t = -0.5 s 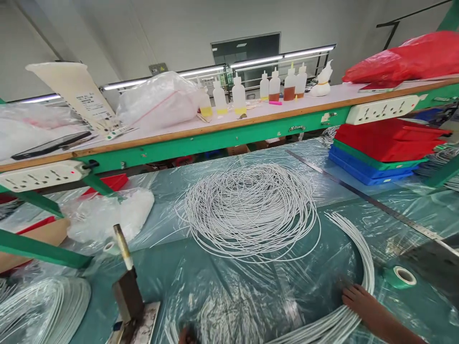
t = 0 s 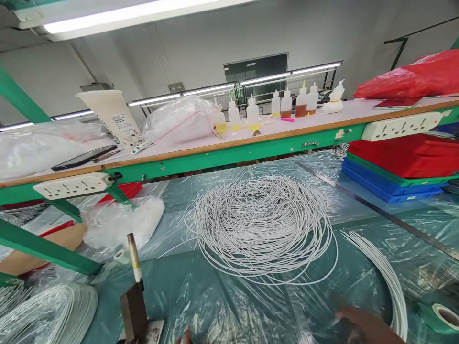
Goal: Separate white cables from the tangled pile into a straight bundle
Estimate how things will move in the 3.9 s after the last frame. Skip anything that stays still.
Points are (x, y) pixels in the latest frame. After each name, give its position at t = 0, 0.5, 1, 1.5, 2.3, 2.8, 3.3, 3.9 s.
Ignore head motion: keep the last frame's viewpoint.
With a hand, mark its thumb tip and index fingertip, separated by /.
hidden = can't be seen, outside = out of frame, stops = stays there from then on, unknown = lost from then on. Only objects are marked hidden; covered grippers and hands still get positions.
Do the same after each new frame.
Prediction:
right hand: (363, 338)/(337, 317) (266, 279)/(250, 256) (263, 261)/(254, 253) (261, 262)/(253, 253) (295, 271)/(287, 271) (291, 266)/(289, 271) (261, 216)/(260, 217) (251, 273)/(246, 253)

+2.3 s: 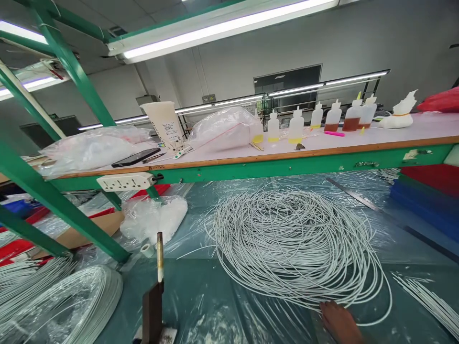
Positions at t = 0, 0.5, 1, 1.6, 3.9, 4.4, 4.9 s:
right hand: (328, 310)/(318, 308) (327, 304)/(324, 310) (297, 236)/(293, 237) (273, 298)/(269, 273) (266, 297)/(259, 289) (262, 296)/(261, 293) (267, 295)/(258, 284)

